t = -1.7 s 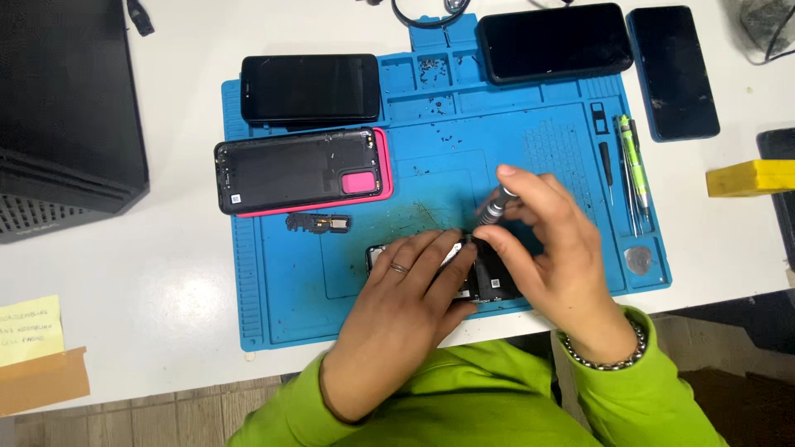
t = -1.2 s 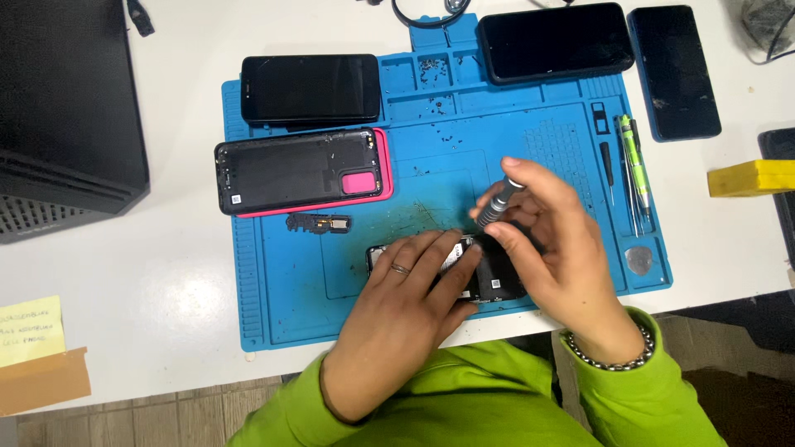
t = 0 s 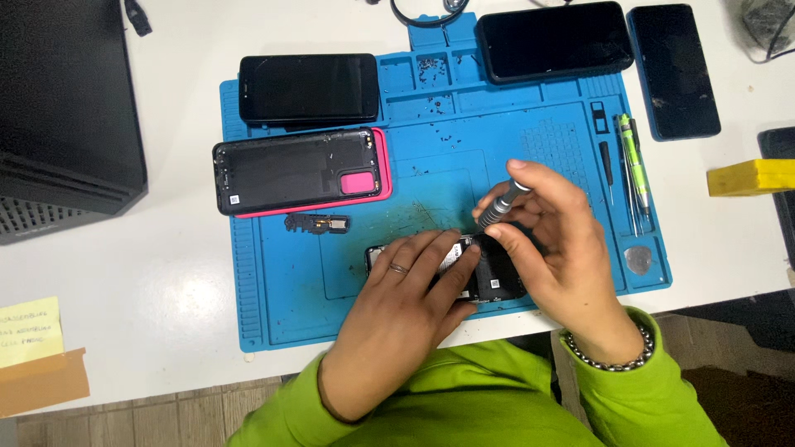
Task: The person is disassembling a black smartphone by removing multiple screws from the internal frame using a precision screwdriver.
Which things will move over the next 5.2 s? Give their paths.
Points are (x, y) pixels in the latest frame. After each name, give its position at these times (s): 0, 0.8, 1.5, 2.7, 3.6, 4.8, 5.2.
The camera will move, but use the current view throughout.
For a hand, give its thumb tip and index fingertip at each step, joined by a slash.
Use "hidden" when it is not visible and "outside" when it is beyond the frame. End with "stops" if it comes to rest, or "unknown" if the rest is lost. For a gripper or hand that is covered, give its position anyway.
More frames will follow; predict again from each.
silver precision screwdriver: (498, 209) (503, 208) (529, 198) (506, 204) (505, 207) (506, 208) (512, 205)
right hand: (493, 231)/(513, 169) (495, 230)/(516, 170) (520, 216)/(573, 159) (494, 230)/(522, 167) (494, 231)/(520, 168) (498, 231)/(520, 170) (501, 230)/(527, 171)

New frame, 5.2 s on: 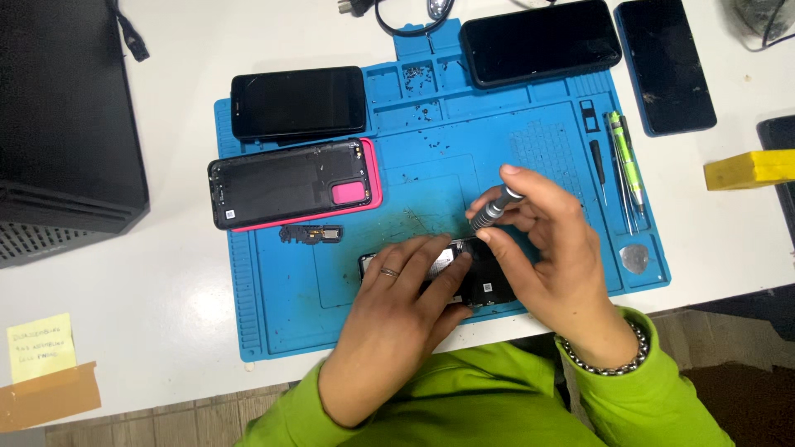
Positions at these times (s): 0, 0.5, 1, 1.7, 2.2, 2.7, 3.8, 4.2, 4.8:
silver precision screwdriver: (494, 210) (585, 186) (515, 204) (490, 215) (483, 229) (510, 270) (497, 292) (498, 228) (494, 219)
right hand: (485, 235)/(506, 175) (545, 203)/(632, 158) (500, 224)/(559, 169) (479, 238)/(506, 180) (473, 249)/(495, 201) (487, 273)/(507, 262) (477, 293)/(496, 282) (487, 248)/(534, 196) (479, 238)/(526, 184)

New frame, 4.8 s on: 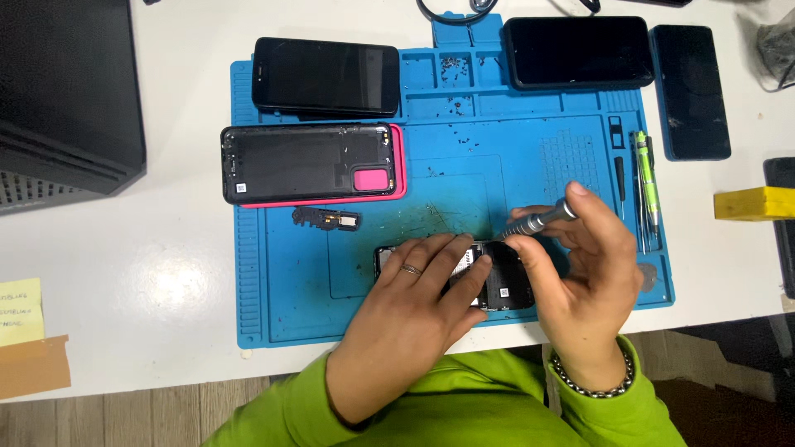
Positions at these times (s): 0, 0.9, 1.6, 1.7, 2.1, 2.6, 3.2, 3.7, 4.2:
silver precision screwdriver: (533, 223) (530, 226) (535, 228) (531, 229) (529, 231) (492, 296) (542, 296) (535, 236) (530, 238)
right hand: (512, 241)/(575, 191) (512, 244)/(571, 197) (520, 245)/(575, 200) (515, 249)/(572, 200) (513, 251)/(566, 206) (505, 308)/(513, 300) (521, 305)/(539, 288) (519, 255)/(577, 207) (518, 255)/(572, 216)

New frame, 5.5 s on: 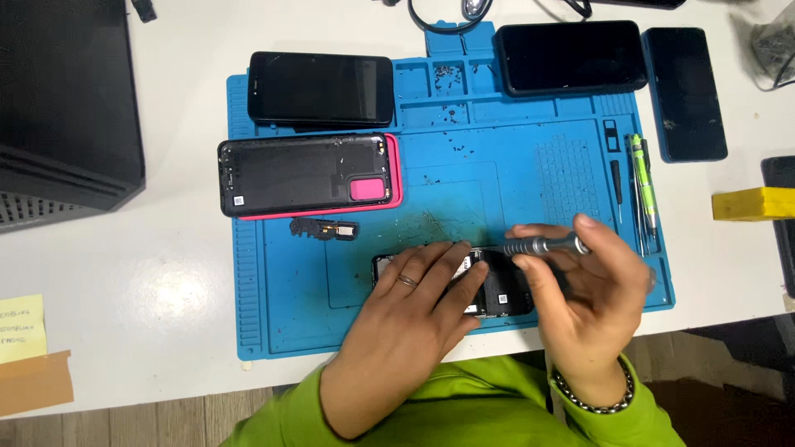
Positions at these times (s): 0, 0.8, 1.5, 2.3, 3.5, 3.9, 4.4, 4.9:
silver precision screwdriver: (537, 246) (534, 241) (515, 236) (523, 230) (520, 231) (525, 231) (535, 230) (571, 220)
right hand: (527, 260)/(587, 228) (524, 258)/(578, 219) (484, 262)/(543, 203) (511, 248)/(557, 197) (509, 249)/(546, 198) (517, 249)/(554, 197) (526, 246)/(571, 198) (548, 233)/(612, 185)

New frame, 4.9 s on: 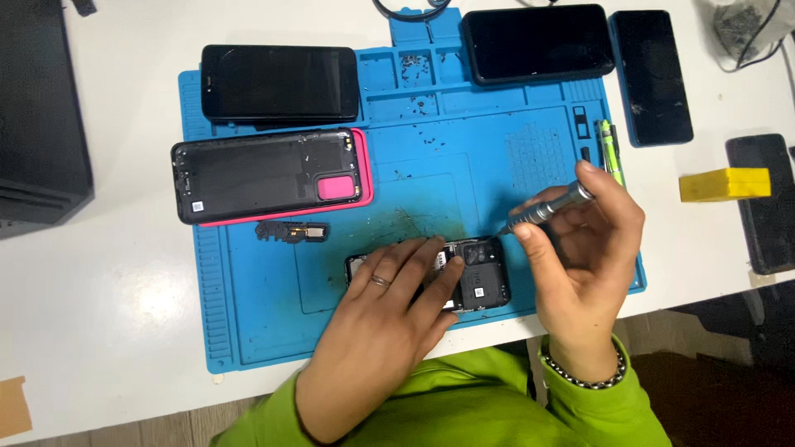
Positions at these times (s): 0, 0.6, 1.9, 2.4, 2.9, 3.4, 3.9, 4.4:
silver precision screwdriver: (543, 211) (592, 217) (568, 241) (558, 243) (549, 249) stops
left hand: (458, 317)/(456, 264) (466, 310)/(468, 260) (488, 313)/(483, 243) (486, 310)/(479, 245) (485, 310)/(479, 250) (483, 310)/(481, 252) (483, 316)/(483, 255) (484, 313)/(481, 259)
right hand: (521, 225)/(582, 174) (569, 227)/(647, 183) (548, 252)/(613, 206) (540, 258)/(602, 210) (522, 263)/(572, 219) (514, 268)/(572, 221) (529, 266)/(583, 222) (533, 263)/(577, 216)

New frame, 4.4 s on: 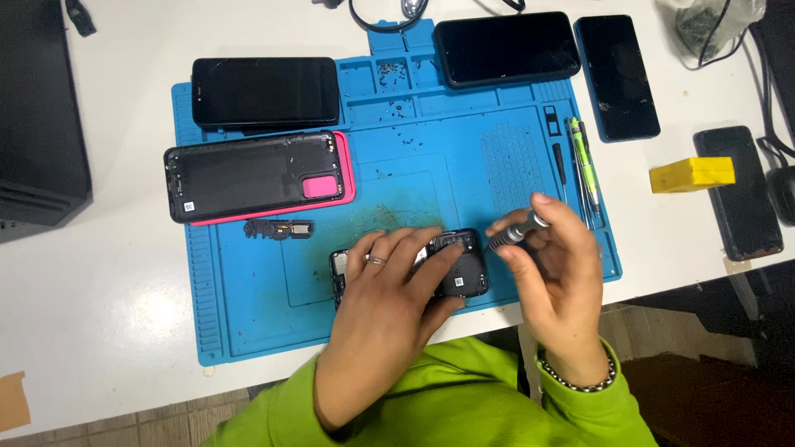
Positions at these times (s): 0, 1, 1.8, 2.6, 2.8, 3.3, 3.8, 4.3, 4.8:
right hand: (505, 248)/(540, 200) (513, 252)/(531, 206) (501, 252)/(543, 200) (490, 255)/(536, 203) (499, 264)/(527, 213) (502, 249)/(558, 201) (501, 252)/(554, 202) (502, 252)/(559, 203) (516, 252)/(548, 202)

